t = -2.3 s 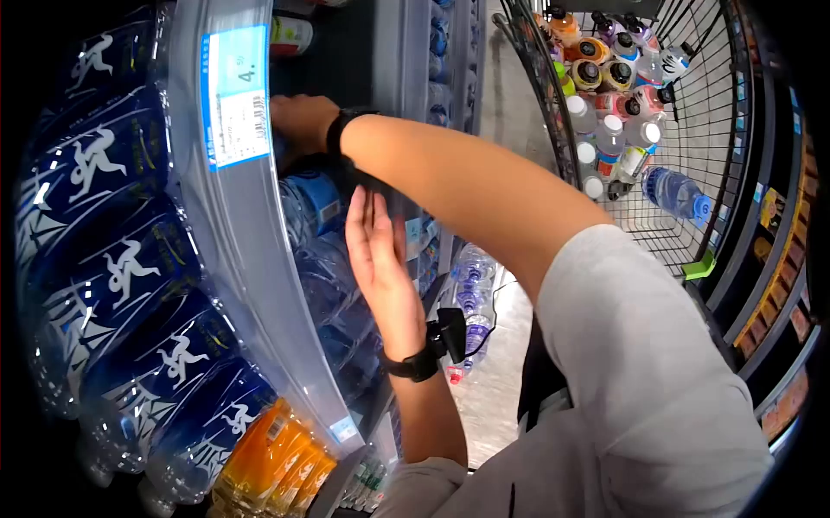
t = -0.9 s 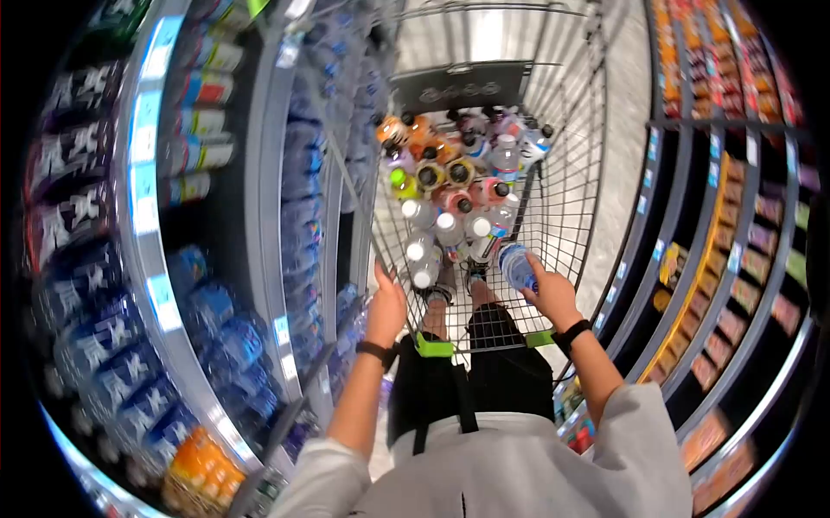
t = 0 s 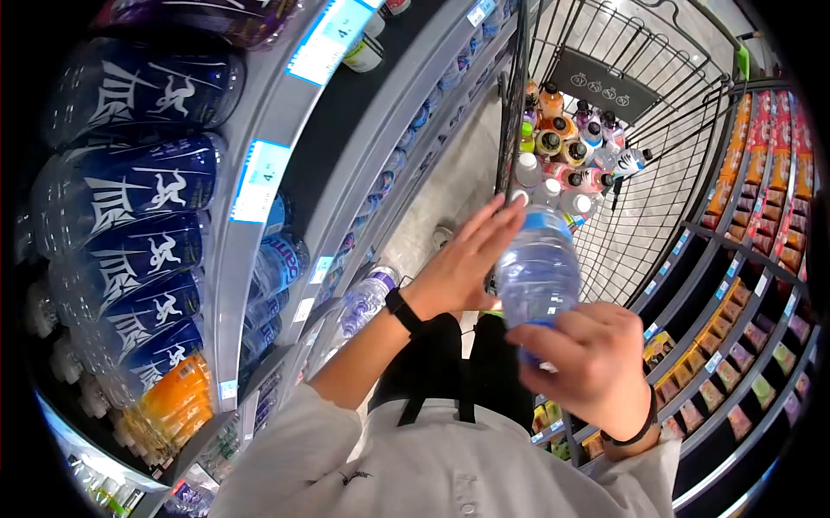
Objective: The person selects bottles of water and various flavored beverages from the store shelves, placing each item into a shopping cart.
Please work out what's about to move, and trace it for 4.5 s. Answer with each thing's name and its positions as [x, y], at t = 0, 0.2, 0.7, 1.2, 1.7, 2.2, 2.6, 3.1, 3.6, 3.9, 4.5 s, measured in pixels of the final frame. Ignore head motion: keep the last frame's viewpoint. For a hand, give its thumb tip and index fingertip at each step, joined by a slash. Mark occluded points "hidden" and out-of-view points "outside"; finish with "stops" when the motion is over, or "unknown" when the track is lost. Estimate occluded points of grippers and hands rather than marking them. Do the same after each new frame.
blue-label water bottle: [537, 272] [429, 242] [315, 151] [305, 152] [277, 182] [289, 167] [298, 178] stops
clear white-capped drink bottle: [582, 206] [582, 206] [582, 206] [582, 206] [582, 206] [582, 206] [582, 206] [594, 214] [643, 212] [404, 106] [324, 84]
left hand: [504, 289]/[524, 210] [439, 246]/[420, 191] [316, 202]/[293, 180] [309, 181]/[288, 160] [298, 195]/[279, 175] [301, 201]/[294, 194] [530, 241]/[509, 204] [537, 220]/[518, 182] [582, 230]/[579, 164] [433, 125]/[401, 110] [349, 71]/[314, 65]
right hand: [539, 354]/[528, 335] [428, 350]/[423, 344] [299, 234]/[288, 223] [289, 218]/[271, 163] [286, 215]/[287, 132] [359, 206]/[364, 181] [595, 221]/[598, 216] [585, 214]/[597, 209] [626, 231]/[647, 182] [461, 142]/[462, 68] [557, 195]/[553, 185]

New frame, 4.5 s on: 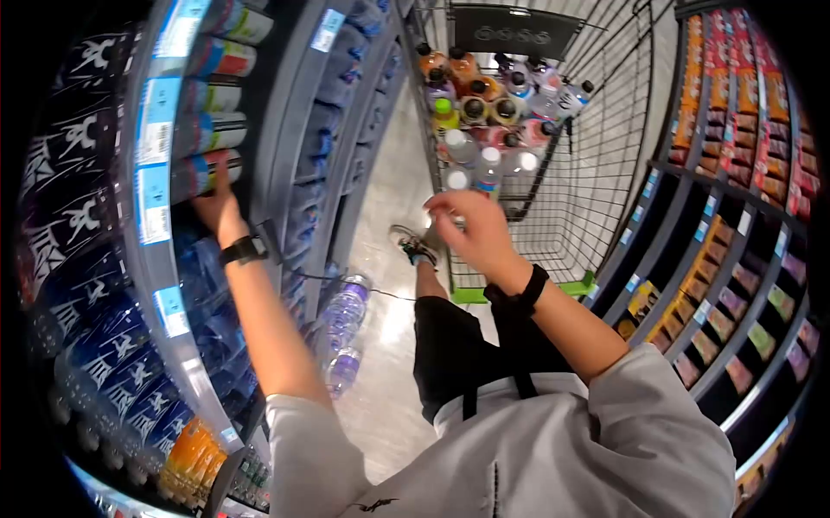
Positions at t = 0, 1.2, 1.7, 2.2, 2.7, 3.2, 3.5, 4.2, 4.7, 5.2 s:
clear white-capped drink bottle: hidden [499, 229] [219, 235] [217, 187] [219, 179] stops
clear white-capped drink bottle: [456, 181] [456, 181] [456, 181] [456, 181] [455, 178] [486, 179] [521, 164] [219, 153] [220, 133] [224, 133]
left hand: [223, 153]/[196, 154] [510, 282]/[477, 228] [248, 221]/[233, 207] [239, 181]/[234, 173] [275, 207]/[264, 200] [496, 207]/[485, 180] [505, 210]/[496, 141] [279, 154]/[260, 139] [298, 159]/[297, 145] [496, 130]/[503, 134]
right hand: [439, 218]/[433, 208] [506, 210]/[495, 195] [233, 260]/[220, 208] [258, 209]/[246, 176] [464, 194]/[461, 169] [484, 189]/[485, 166] [521, 151]/[535, 102] [236, 151]/[231, 109] [263, 122]/[262, 94] [489, 185]/[507, 172]

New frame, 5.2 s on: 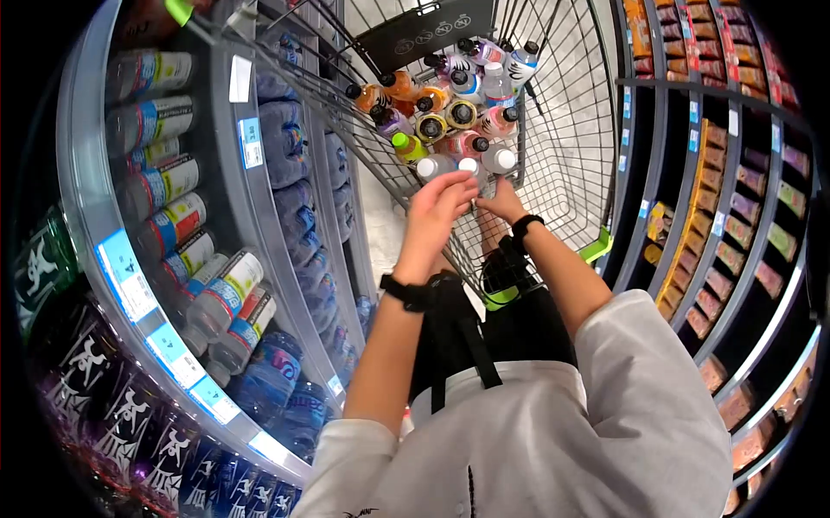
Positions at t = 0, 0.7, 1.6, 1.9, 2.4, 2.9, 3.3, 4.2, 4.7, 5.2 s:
clear white-capped drink bottle: [471, 175] [496, 181] [186, 267] [198, 262] stops
clear white-capped drink bottle: [499, 161] [499, 161] [499, 161] [499, 161] [487, 160] [514, 180] [312, 187] [175, 228] [186, 221] [186, 221]
clear white-capped drink bottle: [434, 167] [434, 167] [434, 167] [434, 167] [434, 167] [434, 167] [434, 167] [434, 167] [430, 169] [471, 176]
left hand: [456, 179]/[466, 171] [454, 230]/[432, 178] [248, 266]/[214, 257] [271, 246]/[236, 226] [489, 193]/[485, 176] [493, 207]/[476, 172] [350, 229]/[285, 210] [248, 233]/[225, 219] [418, 187]/[417, 171] [435, 172]/[433, 157]
right hand: [473, 195]/[485, 172] [465, 220]/[482, 169] [216, 258]/[185, 233] [244, 232]/[231, 218] [482, 164]/[490, 139] [535, 156]/[524, 149] [299, 225]/[294, 152] [212, 217]/[195, 196] [425, 180]/[417, 162] [489, 159]/[486, 134]

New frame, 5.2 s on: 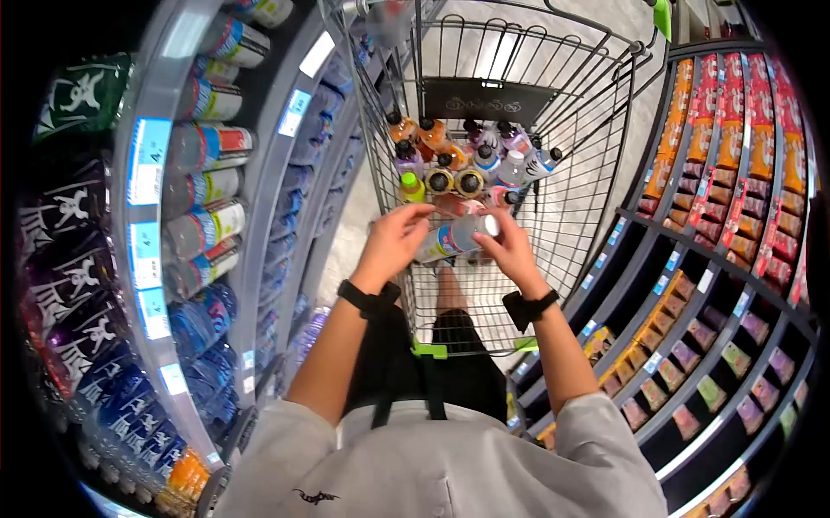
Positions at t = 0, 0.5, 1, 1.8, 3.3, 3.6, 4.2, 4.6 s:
clear white-capped drink bottle: [454, 237] [410, 189] [232, 101] stops
clear white-capped drink bottle: [512, 168] [512, 168] [512, 168] [512, 168] [512, 168] [512, 168] [572, 176] [575, 134]
blue and white black-capped bottle: [541, 163] [541, 163] [541, 163] [538, 162] [599, 173] stops
wire shopping cart: [493, 201] [493, 201] [493, 201] [493, 201] [565, 192] [573, 186] [563, 153] [563, 122]
left hand: [427, 221]/[432, 207] [419, 253]/[389, 180] [287, 150]/[229, 125] [389, 197]/[377, 156] [499, 134]/[500, 110] [495, 120]/[505, 86] [497, 95]/[495, 80] [503, 70]/[493, 46]
right hand: [475, 231]/[482, 209] [418, 173]/[424, 123] [226, 131]/[249, 66] [538, 139]/[545, 124] [564, 203]/[555, 206] [559, 211]/[558, 211] [546, 190]/[550, 191] [541, 188]/[554, 165]

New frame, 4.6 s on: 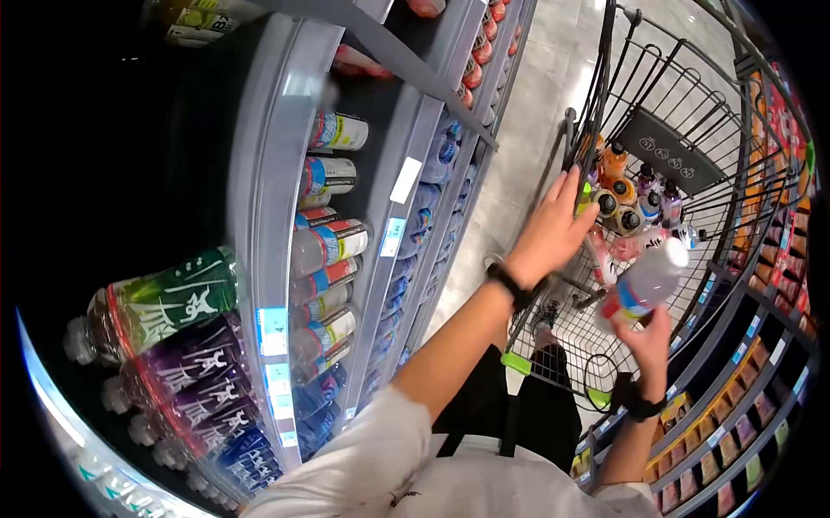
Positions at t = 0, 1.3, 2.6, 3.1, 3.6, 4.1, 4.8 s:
clear white-capped drink bottle: [643, 284] [331, 162] stops
pink black-capped drink bottle: [638, 243] [638, 243] [691, 202] [446, 23] [383, 42] [402, 37] [402, 37]
pink black-capped drink bottle: [600, 258] [600, 258] [600, 258] [600, 258] [600, 258] [627, 215] [654, 162]
wire shopping cart: [642, 240] [649, 235] [661, 191] [656, 163] [649, 158] [639, 156] [667, 140]
left hand: [581, 203]/[572, 167] [509, 288]/[496, 235] [576, 226]/[573, 214] [601, 211]/[594, 202] [593, 183]/[587, 164] [568, 182]/[574, 157] [620, 144]/[608, 97]
right hand: [613, 314]/[630, 286] [611, 236]/[615, 223] [673, 211]/[685, 194] [438, 49]/[454, 11] [403, 53]/[404, 25] [634, 131]/[632, 120] [662, 187]/[669, 170]

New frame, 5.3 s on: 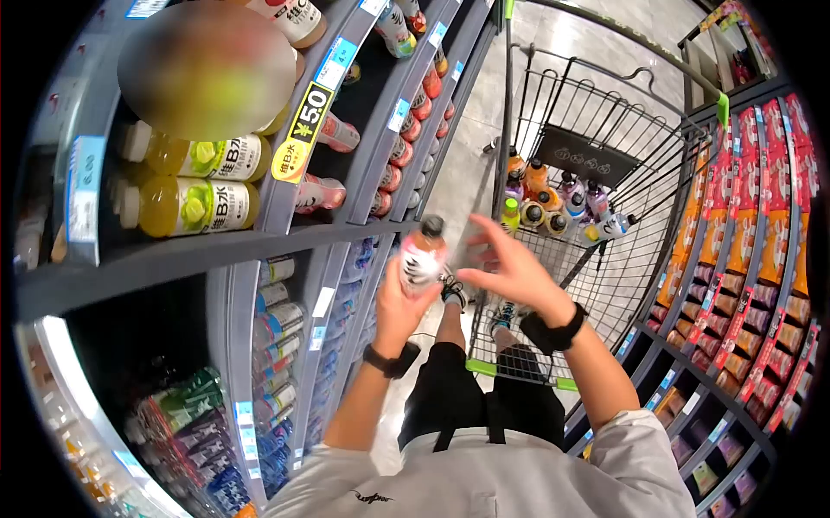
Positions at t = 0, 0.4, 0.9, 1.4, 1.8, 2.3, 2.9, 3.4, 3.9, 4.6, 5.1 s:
pink black-capped drink bottle: [421, 258] [336, 162] [320, 161] [330, 162] [330, 162] [330, 162] [330, 162] [330, 162] [330, 162] [330, 162] hidden
blue and white black-capped bottle: [610, 228] [610, 228] [610, 228] [610, 228] [611, 224] [606, 221] [585, 290] [471, 330] [510, 287] [518, 205] [357, 84]
wire shopping cart: [577, 240] [577, 240] [577, 240] [577, 240] [568, 231] [586, 230] [598, 228] stops
left hand: [441, 282]/[413, 249] [374, 191]/[345, 172] [362, 188]/[344, 175] [388, 218]/[370, 193] [517, 246]/[494, 216] [522, 234]/[500, 205] [568, 321]/[565, 283] [463, 349]/[488, 332] [523, 307]/[529, 299] [521, 223]/[518, 186] [395, 104]/[360, 85]
right hand: [455, 281]/[462, 219] [335, 181]/[340, 140] [335, 175]/[334, 152] [582, 204]/[582, 201] [618, 219]/[623, 202] [606, 217]/[612, 209] [613, 276]/[607, 252] [481, 341]/[479, 295] [539, 294]/[541, 270] [528, 204]/[535, 163] [361, 83]/[364, 55]

